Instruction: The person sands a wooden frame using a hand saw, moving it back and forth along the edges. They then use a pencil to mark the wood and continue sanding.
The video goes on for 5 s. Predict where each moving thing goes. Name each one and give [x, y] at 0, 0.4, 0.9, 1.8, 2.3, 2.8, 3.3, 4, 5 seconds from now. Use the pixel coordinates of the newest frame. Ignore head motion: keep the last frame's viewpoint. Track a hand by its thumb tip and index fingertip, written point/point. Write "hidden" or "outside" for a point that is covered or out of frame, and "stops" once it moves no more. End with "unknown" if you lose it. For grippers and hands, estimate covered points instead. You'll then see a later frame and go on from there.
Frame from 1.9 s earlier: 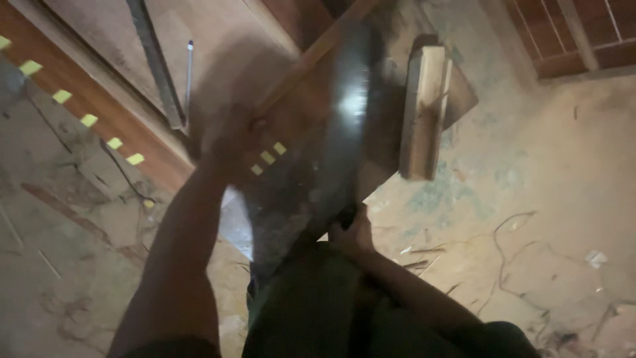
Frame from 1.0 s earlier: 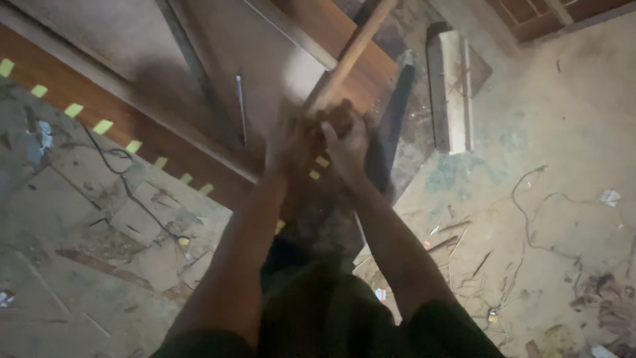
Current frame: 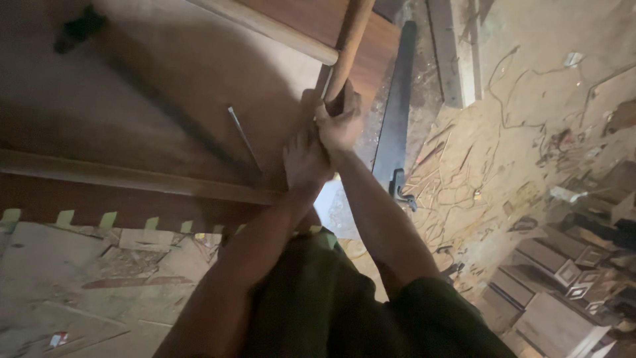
hand saw with black handle: [396, 121] [396, 121] [396, 121] [396, 121] [396, 121] [396, 121] [396, 121] [396, 121] [390, 157]
rounded wooden molding strip: [347, 52] [346, 62] [322, 142] [321, 144] [321, 143] [325, 129] [332, 108] [336, 92] [346, 138]
left hand: [333, 152]/[314, 124] [337, 155]/[319, 122] [330, 147]/[314, 124] [323, 143]/[313, 123] [322, 141]/[310, 121] [326, 144]/[315, 120] [329, 146]/[316, 118] [330, 141]/[317, 115] [349, 150]/[348, 131]
right hand: [319, 101]/[347, 78] [324, 105]/[348, 83] [310, 205]/[310, 197] [312, 196]/[312, 197] [313, 196]/[315, 197] [311, 198]/[313, 198] [314, 202]/[318, 197] [309, 196]/[311, 196] [396, 229]/[402, 215]

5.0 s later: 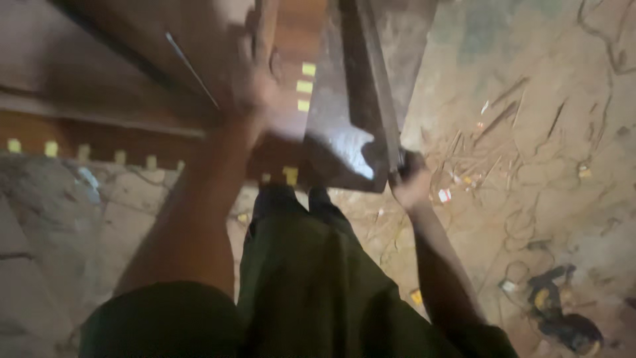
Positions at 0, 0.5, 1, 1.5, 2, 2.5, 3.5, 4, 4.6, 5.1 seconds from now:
hand saw with black handle: [380, 85] [303, 195] [304, 195] [308, 183] [305, 173] [303, 175] [306, 180] [315, 201] [317, 225] [303, 184]
rounded wooden molding strip: [266, 30] hidden hidden hidden hidden hidden hidden hidden hidden [262, 136]
right hand: [393, 170]/[402, 154] [358, 248]/[357, 230] [338, 245]/[340, 223] [328, 225]/[325, 206] [327, 219]/[324, 204] [329, 231]/[326, 210] [332, 237]/[328, 212] [362, 278]/[354, 247] [358, 284]/[353, 264] [327, 234]/[324, 212]

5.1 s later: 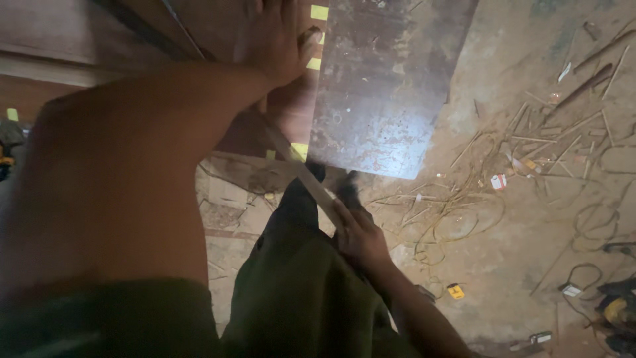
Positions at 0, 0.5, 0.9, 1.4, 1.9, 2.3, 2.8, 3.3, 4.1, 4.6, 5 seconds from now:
hand saw with black handle: [296, 164] [287, 152] [286, 150] [286, 153] [298, 164] [289, 154] [298, 166] [367, 210] outside stops
rounded wooden molding strip: [262, 103] [263, 103] [263, 103] [260, 100] [263, 101] [264, 103] [261, 102] [263, 59] outside [237, 20] [251, 5]
left hand: [315, 37]/outside [319, 38]/outside [318, 40]/outside [321, 39]/outside [322, 40]/outside [320, 42]/outside [319, 42]/outside [314, 41]/outside [295, 45]/outside [221, 93]/[205, 31] [246, 111]/[230, 89]
right hand: [339, 225]/[335, 199] [325, 205]/[322, 177] [326, 206]/[323, 182] [335, 220]/[332, 194] [350, 236]/[345, 209] [334, 219]/[330, 193] [338, 241]/[339, 205] [416, 276]/[410, 261] [284, 7]/outside outside outside

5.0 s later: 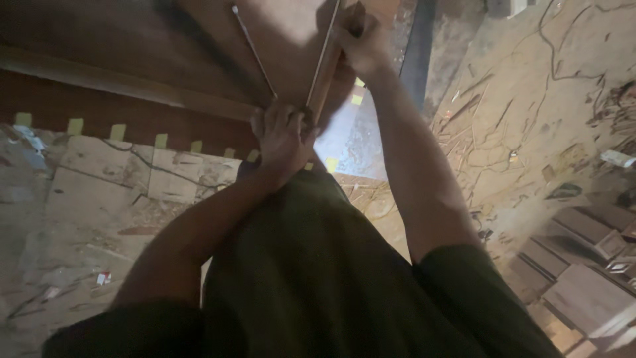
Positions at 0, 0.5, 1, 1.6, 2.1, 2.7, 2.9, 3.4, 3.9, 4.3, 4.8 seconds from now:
hand saw with black handle: [416, 60] [416, 60] [416, 60] [416, 60] [416, 60] [416, 60] [416, 60] [416, 60] [416, 60] [419, 90] [354, 219]
rounded wooden molding strip: [330, 58] [338, 32] [337, 33] [338, 34] [339, 60] [337, 57] [335, 58] [331, 55] [337, 43] [342, 22] [343, 45]
left hand: [313, 137]/[301, 119] [315, 140]/[309, 124] [315, 138]/[308, 125] [326, 118]/[315, 86] [345, 61]/[337, 29] [345, 60]/[331, 30] [344, 61]/[335, 37] [338, 59]/[326, 28] [343, 61]/[328, 29] [342, 64]/[329, 33] [345, 59]/[338, 35]
right hand: [332, 33]/[342, 25] [333, 34]/[339, 30] [334, 36]/[338, 31] [333, 27]/[352, 16] [337, 32]/[344, 25] [328, 126]/[328, 124] [328, 125]/[327, 125] [326, 126]/[327, 125] [348, 126]/[351, 122] [399, 151]/[427, 136] [399, 236]/[393, 229]

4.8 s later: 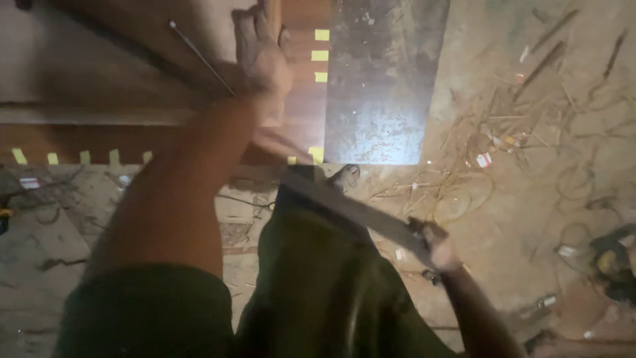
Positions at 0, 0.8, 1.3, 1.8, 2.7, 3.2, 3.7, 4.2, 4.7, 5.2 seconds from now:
hand saw with black handle: [353, 211] [333, 166] [333, 166] [332, 166] [341, 176] [338, 175] [343, 177] [342, 167] [340, 172] [345, 184]
rounded wooden molding strip: [273, 18] [270, 106] [278, 113] [279, 110] [276, 112] [276, 107] [279, 112] [274, 97] [274, 116] [292, 118]
left hand: [283, 32]/[264, 8] [287, 35]/[264, 40] [294, 31]/[267, 25] [295, 31]/[267, 17] [289, 37]/[257, 10] [291, 35]/[262, 12] [300, 34]/[276, 24] [291, 32]/[263, 32] [286, 46]/[264, 48] [313, 38]/[280, 20]
right hand: [421, 228]/[412, 220] [366, 204]/[360, 185] [371, 206]/[364, 187] [372, 223]/[368, 192] [390, 239]/[386, 210] [392, 241]/[386, 211] [395, 244]/[389, 214] [386, 231]/[383, 203] [388, 231]/[378, 203] [391, 244]/[380, 214]

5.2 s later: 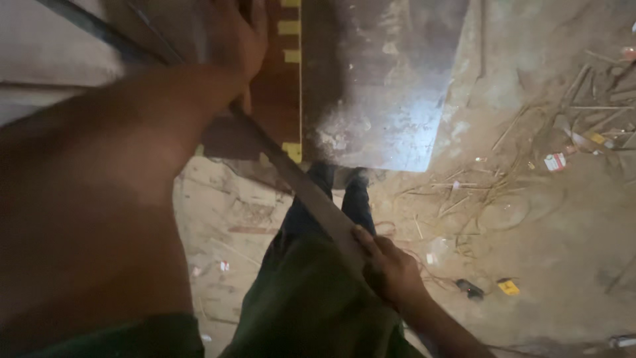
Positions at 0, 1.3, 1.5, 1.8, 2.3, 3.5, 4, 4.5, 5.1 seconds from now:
hand saw with black handle: [303, 187] [305, 186] [325, 205] [401, 122] outside outside outside outside [398, 12]
rounded wooden molding strip: [244, 99] [238, 86] [239, 88] [230, 55] outside outside outside outside outside
left hand: outside [253, 14]/[238, 14] [251, 11]/[232, 3] [248, 3]/outside outside [224, 109]/[204, 90] [221, 58]/[211, 34] [246, 54]/[227, 39] [225, 20]/[208, 12]
right hand: [370, 262]/[358, 225] [369, 256]/[362, 225] [396, 279]/[390, 248] [416, 225]/[430, 202] [322, 58]/[331, 24] outside outside [477, 149]/[494, 139] outside

